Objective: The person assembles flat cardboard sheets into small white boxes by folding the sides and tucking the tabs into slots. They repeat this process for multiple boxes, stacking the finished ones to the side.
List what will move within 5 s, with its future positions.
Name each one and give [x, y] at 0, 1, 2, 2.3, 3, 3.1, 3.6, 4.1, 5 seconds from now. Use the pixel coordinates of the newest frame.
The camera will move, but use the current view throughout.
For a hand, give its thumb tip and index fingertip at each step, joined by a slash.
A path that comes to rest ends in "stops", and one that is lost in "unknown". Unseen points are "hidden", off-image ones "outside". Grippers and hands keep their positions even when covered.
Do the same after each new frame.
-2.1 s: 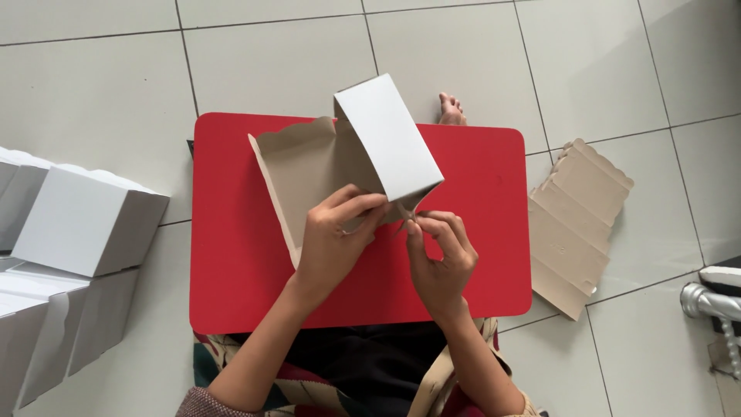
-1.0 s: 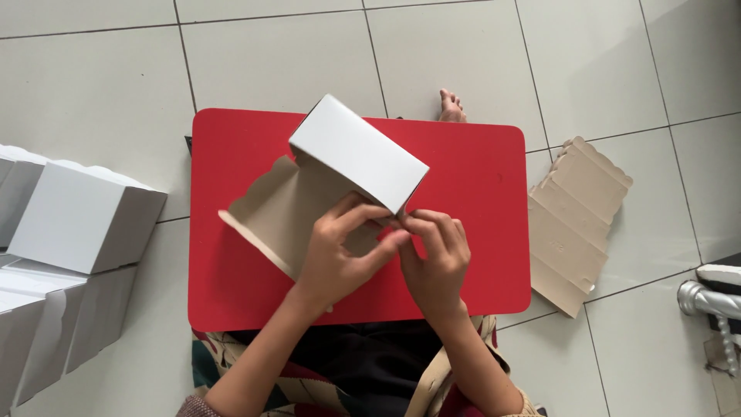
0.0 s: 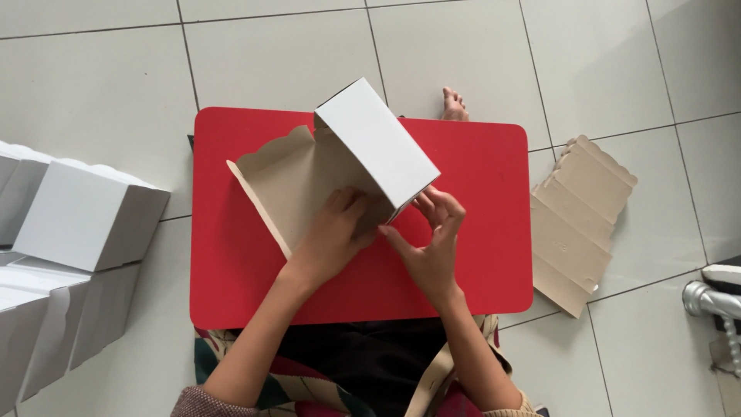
white cardboard box with scalloped lid: [345, 168] [338, 168] [338, 150] [335, 150] [334, 154] [332, 155] [338, 154] stops
left hand: [379, 231]/[371, 200] [379, 205]/[379, 200] [383, 192]/[388, 176] [383, 192]/[383, 178] [378, 198]/[379, 183] [380, 199]/[381, 185] [378, 203]/[387, 188] [375, 201]/[385, 187] [389, 202]/[391, 197]
right hand: [377, 229]/[433, 194] [384, 224]/[417, 191] [398, 200]/[398, 200] [390, 200]/[395, 199] [395, 207]/[397, 209] [396, 207]/[398, 210] [405, 207]/[405, 210] [412, 209]/[412, 210] [397, 208]/[398, 209]

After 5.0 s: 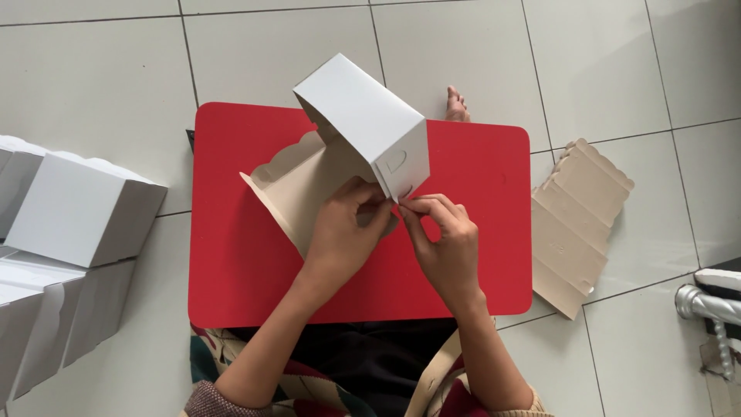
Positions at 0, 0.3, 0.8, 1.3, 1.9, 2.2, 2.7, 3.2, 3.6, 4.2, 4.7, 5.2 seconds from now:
white cardboard box with scalloped lid: [347, 153] [350, 155] [397, 221] [396, 162] [381, 149] [381, 143] [376, 138] [375, 141] [383, 147] [377, 157] [379, 204] [422, 225]
left hand: [395, 203]/[396, 198] [402, 209]/[394, 198] [351, 260]/[346, 268] [355, 191]/[349, 169] [410, 225]/[400, 216] [402, 203]/[404, 198] [403, 207]/[409, 200] [405, 209]/[413, 199] [416, 217]/[421, 202] [418, 227]/[410, 221] [333, 245]/[326, 243] [356, 248]/[362, 212]
right hand: [402, 209]/[403, 210] [393, 213]/[407, 210] [522, 175]/[494, 157] [455, 167]/[460, 161] [436, 194]/[436, 186] [426, 211]/[438, 201] [422, 207]/[427, 213] [425, 207]/[427, 214] [421, 216]/[428, 220] [407, 215]/[432, 227] [491, 184]/[466, 173] [478, 256]/[484, 249]

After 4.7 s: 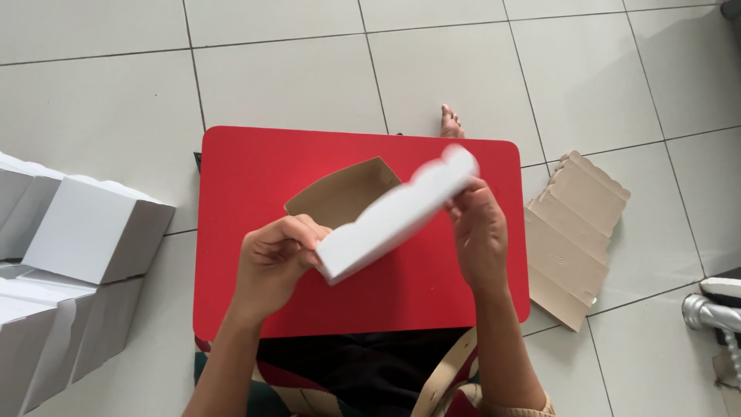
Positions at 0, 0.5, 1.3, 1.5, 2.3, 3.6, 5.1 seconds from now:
white cardboard box with scalloped lid: [370, 214] [409, 232] [407, 247] [408, 242] [417, 236] [402, 244] [380, 247]
left hand: [327, 254]/[321, 252] [346, 253]/[352, 220] [385, 275]/[369, 282] [399, 286]/[384, 291] [399, 286]/[429, 277] [412, 314]/[411, 295] [416, 295]/[401, 301]
right hand: [477, 194]/[453, 184] [462, 259]/[468, 252] [428, 306]/[426, 306] [419, 308]/[430, 312] [438, 280]/[438, 288] [437, 284]/[448, 283] [439, 270]/[441, 260]

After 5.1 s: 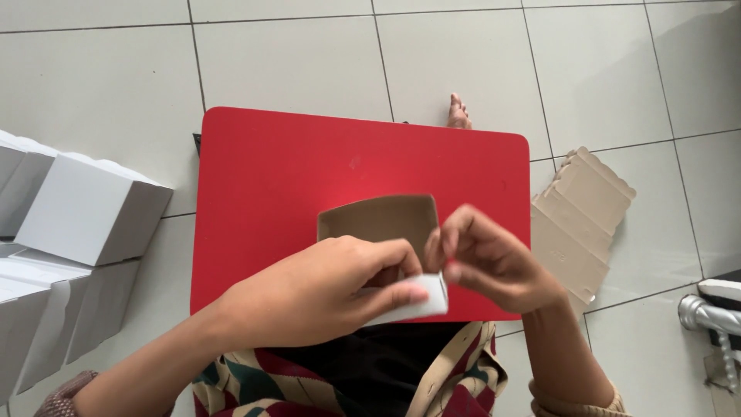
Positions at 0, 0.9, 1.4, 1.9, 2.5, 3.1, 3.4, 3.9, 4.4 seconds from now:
white cardboard box with scalloped lid: [388, 243] [360, 207] [361, 211] [361, 215] [365, 213] [366, 214] [362, 209] [408, 199] [364, 180]
left hand: [424, 296]/[407, 300] [306, 193]/[289, 125] [285, 215]/[327, 209] [341, 278]/[341, 211] [337, 272]/[368, 215] [343, 219]/[341, 174] [325, 208]/[309, 163] [376, 203]/[341, 146] [389, 226]/[348, 167]
right hand: [449, 270]/[451, 260] [430, 209]/[441, 186] [426, 208]/[421, 191] [412, 264]/[423, 231] [411, 251]/[420, 232] [429, 194]/[443, 156] [408, 195]/[417, 161] [470, 193]/[478, 162] [419, 158]/[411, 138]

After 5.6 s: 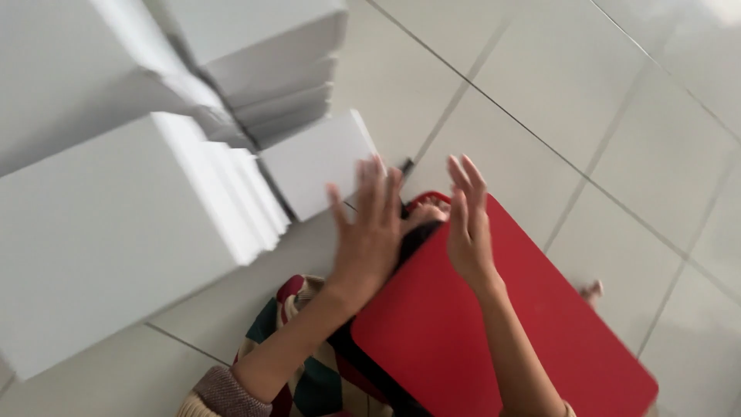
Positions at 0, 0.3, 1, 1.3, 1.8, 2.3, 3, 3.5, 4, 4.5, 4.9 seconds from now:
flat die-cut cardboard sheet: [505, 216] [505, 216] [505, 216] [505, 216] [611, 183] [605, 178] [463, 227] [328, 304] [254, 342] [229, 345] [239, 309]
left hand: [420, 216]/[398, 169] [435, 255]/[442, 217] [348, 198]/[336, 182] [541, 245]/[555, 234] [521, 253]/[540, 234] [511, 263]/[507, 263] [402, 290]/[438, 273] [291, 362]/[321, 339] [271, 369]/[276, 350] [294, 336]/[280, 295] [296, 318]/[265, 282]
right hand: [459, 195]/[465, 157] [454, 249]/[486, 211] [499, 196]/[498, 182] [518, 271]/[549, 231] [519, 287]/[540, 242] [579, 281]/[554, 251] [497, 312]/[463, 279] [428, 348]/[389, 337] [398, 331]/[391, 334] [377, 309]/[372, 277] [364, 297]/[367, 259]

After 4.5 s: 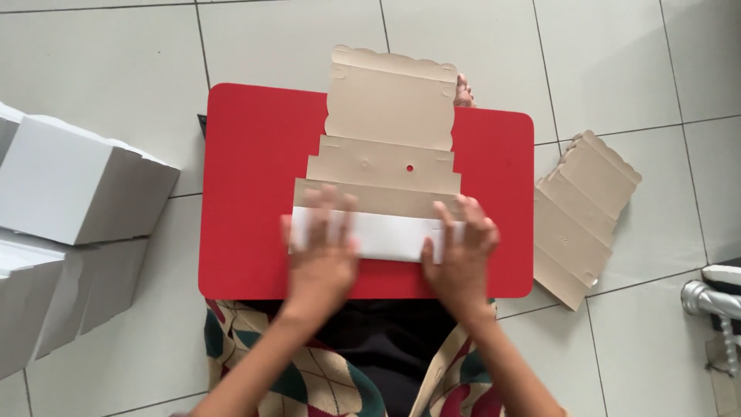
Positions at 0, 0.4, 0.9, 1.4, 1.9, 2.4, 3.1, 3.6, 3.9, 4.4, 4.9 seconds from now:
flat die-cut cardboard sheet: [382, 168] [376, 157] [376, 164] [373, 164] [376, 162] [375, 160] [375, 185] [369, 165] stops
left hand: [350, 244]/[352, 198] [351, 230]/[333, 187] [312, 265]/[314, 208] [303, 275]/[339, 273] [407, 327]/[401, 255] [346, 311]/[351, 211] [327, 237]/[316, 182] [317, 173]/[284, 150] [317, 161]/[274, 114] [375, 199]/[369, 158] [330, 217]/[273, 164]
right hand: [430, 239]/[437, 204] [418, 227]/[430, 191] [443, 261]/[448, 213] [463, 267]/[437, 259] [382, 302]/[409, 257] [469, 237]/[440, 211] [452, 247]/[452, 229] [445, 174]/[473, 120] [432, 165]/[462, 118] [374, 199]/[361, 164] [433, 192]/[454, 165]

